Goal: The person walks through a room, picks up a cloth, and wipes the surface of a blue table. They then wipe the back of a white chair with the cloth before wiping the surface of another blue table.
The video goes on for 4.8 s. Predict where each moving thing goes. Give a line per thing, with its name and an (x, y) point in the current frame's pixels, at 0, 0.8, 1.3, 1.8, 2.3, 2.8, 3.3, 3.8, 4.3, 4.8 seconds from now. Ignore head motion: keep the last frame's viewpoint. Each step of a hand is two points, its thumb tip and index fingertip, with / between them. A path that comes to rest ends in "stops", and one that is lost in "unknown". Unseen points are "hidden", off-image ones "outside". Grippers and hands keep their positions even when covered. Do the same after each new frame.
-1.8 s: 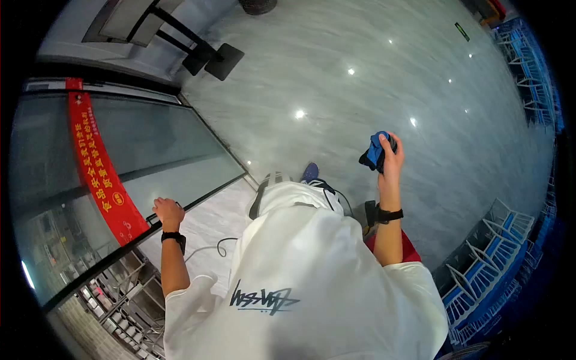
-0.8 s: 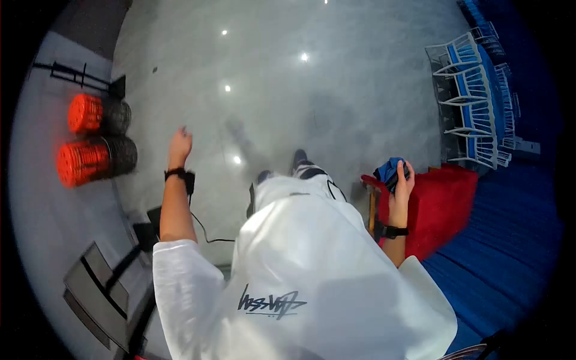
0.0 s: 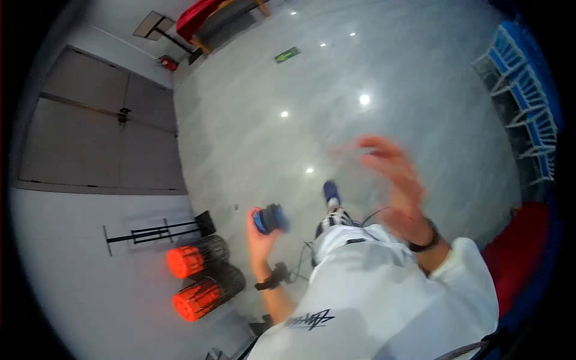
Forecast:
blue and dark gray cloth: (271, 219) (313, 37) outside outside outside outside outside outside outside outside
left hand: (279, 229)/(261, 210) (310, 40)/(310, 32) (288, 50)/(285, 54) outside outside outside outside outside outside outside

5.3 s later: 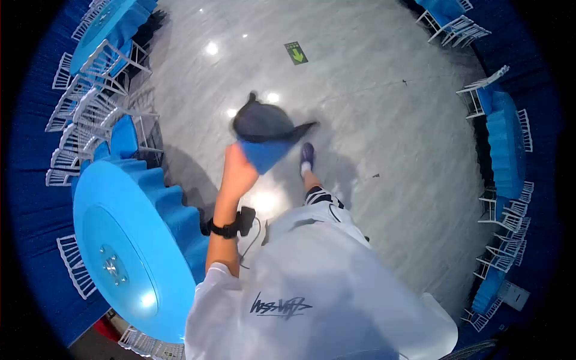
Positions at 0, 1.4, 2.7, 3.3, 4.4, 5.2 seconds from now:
blue and dark gray cloth: (265, 135) outside outside outside outside outside
left hand: (261, 144)/(249, 149) outside outside outside outside outside
right hand: (363, 250)/(361, 251) outside outside outside outside outside

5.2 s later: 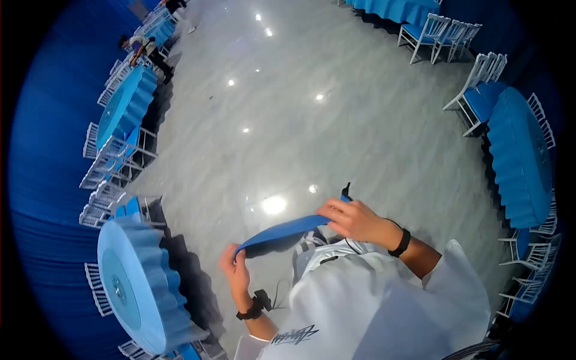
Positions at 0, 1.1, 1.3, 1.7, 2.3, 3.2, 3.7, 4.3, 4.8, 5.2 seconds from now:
blue and dark gray cloth: (286, 230) (349, 36) (337, 28) (363, 10) (390, 5) outside outside outside outside outside
left hand: (243, 250)/(244, 254) (315, 23)/(310, 24) (308, 24)/(303, 25) (337, 4)/(335, 4) outside outside outside outside outside outside
right hand: (330, 224)/(321, 211) (396, 50)/(393, 39) (372, 30)/(370, 26) (388, 16)/(387, 14) (410, 13)/(408, 14) outside outside outside outside outside

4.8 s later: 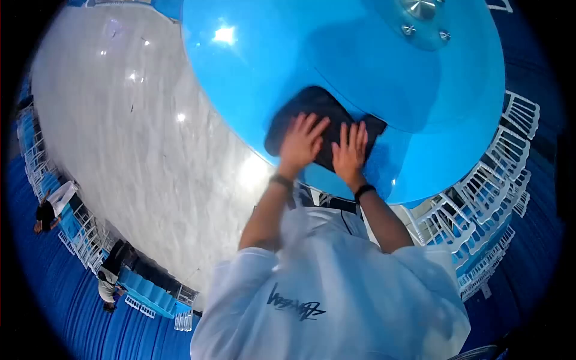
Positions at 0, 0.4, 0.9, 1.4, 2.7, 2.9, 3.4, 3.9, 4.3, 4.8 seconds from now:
blue and dark gray cloth: (322, 129) (252, 54) (270, 117) (382, 191) (254, 74) (236, 56) outside outside outside (188, 42)
left hand: (321, 138)/(327, 119) (245, 57)/(247, 39) (272, 140)/(266, 121) (373, 218)/(384, 203) (246, 96)/(249, 76) (228, 74)/(230, 54) (195, 4)/outside outside (187, 10)/outside (179, 66)/(182, 46)
right hand: (334, 143)/(344, 123) (257, 62)/(262, 39) (279, 147)/(276, 125) (380, 207)/(388, 192) (262, 82)/(264, 59) (244, 60)/(244, 38) outside outside (194, 4)/outside (181, 58)/(186, 39)

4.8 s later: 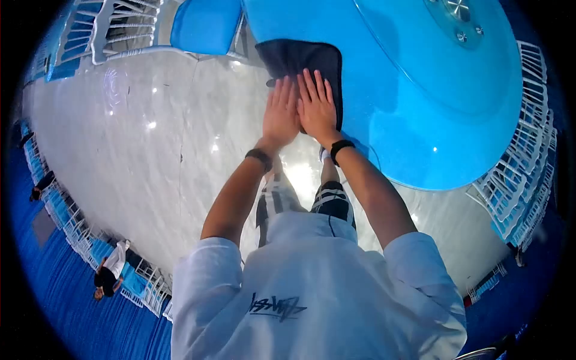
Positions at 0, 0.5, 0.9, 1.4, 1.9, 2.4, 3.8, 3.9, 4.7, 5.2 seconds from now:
blue and dark gray cloth: (303, 79) (387, 145) (388, 144) (310, 76) outside outside (395, 68) (409, 87) (435, 157) (473, 123)
left hand: (298, 108)/(294, 83) (382, 176)/(390, 151) (385, 173)/(392, 152) (309, 106)/(310, 84) (274, 4)/outside outside (389, 84)/(392, 63) (403, 102)/(406, 83) (412, 174)/(430, 165) (466, 120)/(468, 111)
right hand: (301, 100)/(301, 76) (385, 165)/(395, 148) (387, 166)/(396, 148) (317, 103)/(318, 79) (273, 16)/outside outside (399, 92)/(409, 76) (411, 112)/(422, 96) (443, 181)/(445, 175) (484, 120)/(486, 119)

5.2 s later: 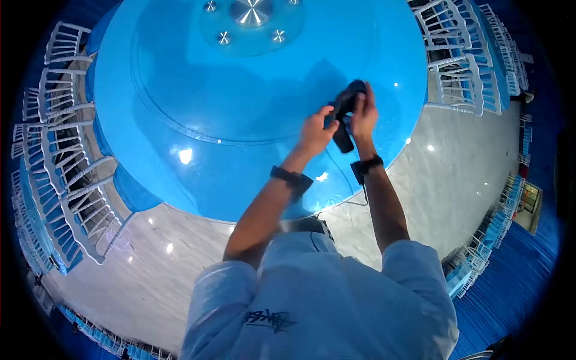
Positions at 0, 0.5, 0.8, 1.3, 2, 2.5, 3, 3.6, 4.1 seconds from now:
blue and dark gray cloth: (346, 112) (304, 108) (257, 132) (221, 132) (330, 92) (290, 98) (354, 88) (302, 110) (331, 81)
left hand: (333, 123)/(331, 110) (200, 156)/(199, 149) (200, 129)/(201, 132) (171, 116)/(170, 117) (203, 131)/(187, 137) (248, 136)/(247, 137) (191, 133)/(197, 134) (239, 136)/(252, 138) (219, 137)/(222, 142)
right hand: (356, 96)/(361, 86) (287, 109)/(287, 92) (239, 143)/(228, 131) (215, 142)/(200, 136) (355, 82)/(352, 67) (274, 110)/(271, 91) (341, 85)/(346, 73) (292, 122)/(285, 107) (314, 80)/(318, 67)

